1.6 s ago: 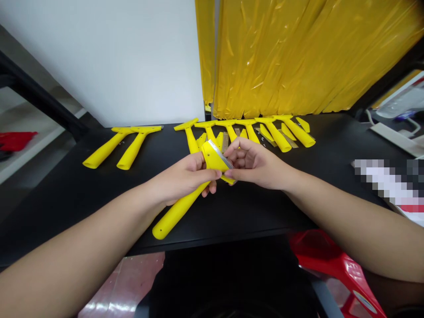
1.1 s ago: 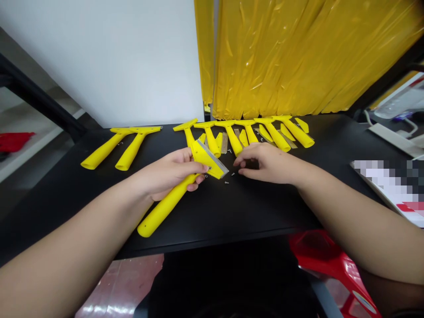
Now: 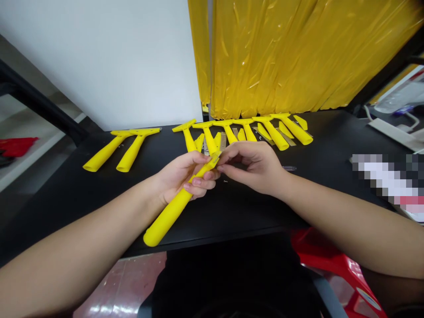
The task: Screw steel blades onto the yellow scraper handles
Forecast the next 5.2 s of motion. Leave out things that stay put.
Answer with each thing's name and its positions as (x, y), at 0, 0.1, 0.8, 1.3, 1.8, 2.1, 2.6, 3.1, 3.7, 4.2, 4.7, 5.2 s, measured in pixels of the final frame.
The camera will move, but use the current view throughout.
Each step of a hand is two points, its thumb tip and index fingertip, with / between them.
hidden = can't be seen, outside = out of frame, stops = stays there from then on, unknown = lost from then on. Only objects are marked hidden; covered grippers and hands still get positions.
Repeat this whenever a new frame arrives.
yellow scraper with steel blade: (186, 194) (187, 194) (192, 191) (197, 187) (197, 190) (196, 192) (195, 194) (193, 196) (195, 192) (199, 189) stops
left hand: (211, 162)/(212, 166) (210, 161)/(213, 168) (217, 162)/(217, 166) (224, 158)/(217, 162) (222, 160)/(221, 164) (221, 159)/(219, 165) (221, 160)/(219, 167) (218, 159)/(220, 165) (221, 160)/(220, 166) (217, 155)/(218, 164) (219, 158)/(215, 158) (222, 161)/(217, 160)
right hand: (220, 170)/(220, 170) (220, 169)/(219, 170) (217, 169)/(222, 169) (218, 169)/(225, 165) (217, 171)/(226, 167) (216, 168)/(227, 168) (217, 174)/(223, 164) (217, 163)/(222, 168) (217, 173)/(224, 166) (221, 173)/(226, 165) (226, 165)/(224, 161) (230, 168)/(224, 164)

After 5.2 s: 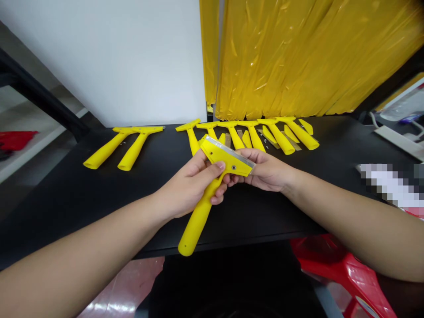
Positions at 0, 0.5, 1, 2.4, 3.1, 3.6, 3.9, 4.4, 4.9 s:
yellow scraper with steel blade: (208, 193) (205, 197) (202, 193) (201, 201) (206, 190) (208, 180) (207, 180) (213, 173) (215, 172)
left hand: (231, 164)/(224, 163) (232, 165)/(229, 168) (225, 161)/(232, 167) (232, 177)/(228, 176) (235, 192)/(230, 179) (226, 182)/(224, 179) (221, 184)/(222, 179) (215, 182)/(222, 177) (215, 180)/(223, 172)
right hand: (239, 171)/(231, 166) (241, 170)/(232, 168) (231, 178)/(236, 168) (236, 189)/(231, 181) (235, 186)/(237, 179) (242, 181)/(238, 165) (252, 166)/(248, 169) (253, 165)/(250, 170) (250, 168)/(247, 171)

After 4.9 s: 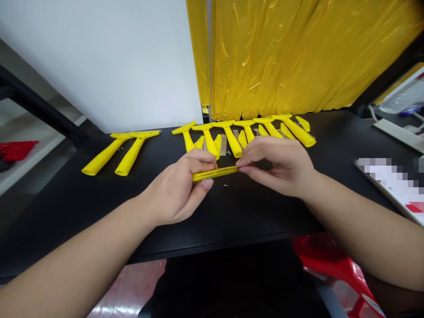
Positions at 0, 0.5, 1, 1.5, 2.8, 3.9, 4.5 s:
yellow scraper with steel blade: (207, 174) (209, 177) (208, 178) (207, 178) (207, 185) (197, 168) (193, 157)
small red-handled screwdriver: (258, 171) (258, 171) (258, 171) (258, 171) (258, 171) (258, 171) (243, 165)
left hand: (208, 182)/(214, 174) (214, 184)/(218, 177) (217, 185)/(217, 178) (216, 186)/(214, 182) (219, 193)/(213, 185) (213, 177)/(193, 174) (197, 163)/(190, 162)
right hand: (241, 169)/(237, 173) (236, 176)/(235, 180) (233, 179)/(232, 180) (232, 185)/(229, 180) (235, 179)/(236, 179) (276, 176)/(272, 168) (248, 174)/(250, 171)

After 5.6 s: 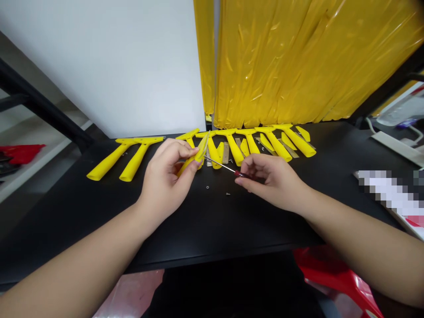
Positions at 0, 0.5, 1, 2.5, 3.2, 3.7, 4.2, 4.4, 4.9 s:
yellow scraper with steel blade: (193, 160) (193, 159) (196, 159) (195, 158) (195, 160) (196, 164) (183, 175) (175, 172) (181, 176)
small red-handled screwdriver: (238, 174) (239, 167) (240, 167) (243, 167) (243, 166) (243, 168) (244, 164) (242, 178) hidden
left hand: (198, 163)/(193, 163) (196, 162)/(191, 162) (202, 163)/(191, 163) (201, 165)/(195, 164) (201, 167)/(191, 167) (202, 167)/(193, 174) (197, 156)/(179, 153) (185, 141)/(172, 138) (192, 152)/(183, 137)
right hand: (235, 182)/(243, 178) (237, 172)/(247, 172) (239, 159)/(236, 173) (236, 175)/(242, 169) (238, 173)/(247, 171) (243, 161)/(252, 178) (240, 163)/(250, 176) (243, 179)/(249, 182) (211, 188)/(206, 187)

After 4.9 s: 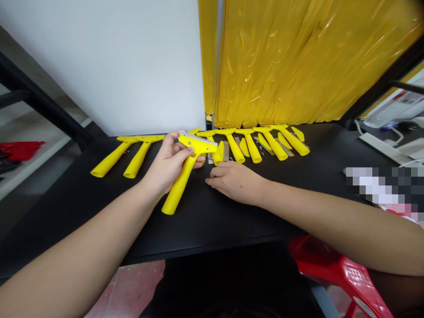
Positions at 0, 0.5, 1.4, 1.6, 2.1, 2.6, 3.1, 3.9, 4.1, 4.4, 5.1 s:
yellow scraper with steel blade: (184, 172) (187, 174) (200, 198) (202, 198) (204, 200) (209, 175) (188, 178) (194, 185) (198, 191) (198, 194) (201, 196)
small silver screw: (230, 189) (230, 189) hidden hidden hidden hidden hidden hidden (236, 167) (229, 170) (229, 172)
small silver nut: (214, 179) (218, 177) (223, 161) (224, 163) hidden hidden hidden hidden hidden hidden hidden
left hand: (195, 149)/(186, 135) (201, 152)/(188, 136) (229, 175)/(225, 177) (230, 178)/(224, 181) (232, 184)/(226, 190) (216, 180)/(226, 162) (205, 158)/(199, 165) (214, 166)/(209, 173) (220, 173)/(213, 177) (223, 177)/(216, 179) (225, 179)/(219, 181)
right hand: (212, 184)/(207, 183) (222, 178)/(222, 184) (223, 163)/(224, 162) (222, 167)/(226, 163) (225, 171)/(232, 155) (227, 157)/(237, 145) (230, 192)/(226, 197) (235, 186)/(234, 192) (236, 169)/(236, 170) (233, 173)/(231, 176) (229, 175)/(235, 164)

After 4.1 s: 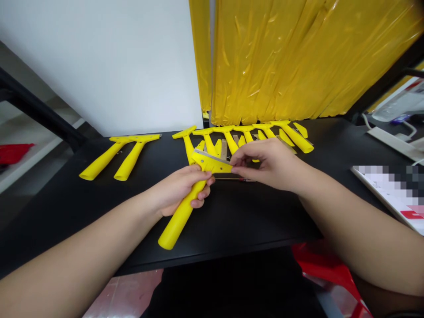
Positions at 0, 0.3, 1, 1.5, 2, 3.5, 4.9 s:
yellow scraper with steel blade: (192, 194) (192, 198) (195, 200) (192, 196) (193, 199) (194, 199) (193, 203)
small red-handled screwdriver: (242, 179) (242, 179) (242, 179) (242, 179) (270, 189) (247, 148) (241, 162)
small silver screw: (232, 168) (225, 171) (225, 173) (223, 168) (225, 174) (227, 175) (228, 181)
left hand: (216, 174)/(209, 179) (219, 179)/(212, 182) (221, 181)/(214, 183) (216, 177)/(207, 181) (218, 181)/(209, 183) (220, 183)/(213, 185) (220, 188)/(217, 185)
right hand: (233, 171)/(232, 171) (230, 174)/(228, 177) (225, 176)/(232, 164) (247, 177)/(248, 167) (258, 183)/(252, 177) (245, 160)/(260, 130) (237, 170)/(245, 156)

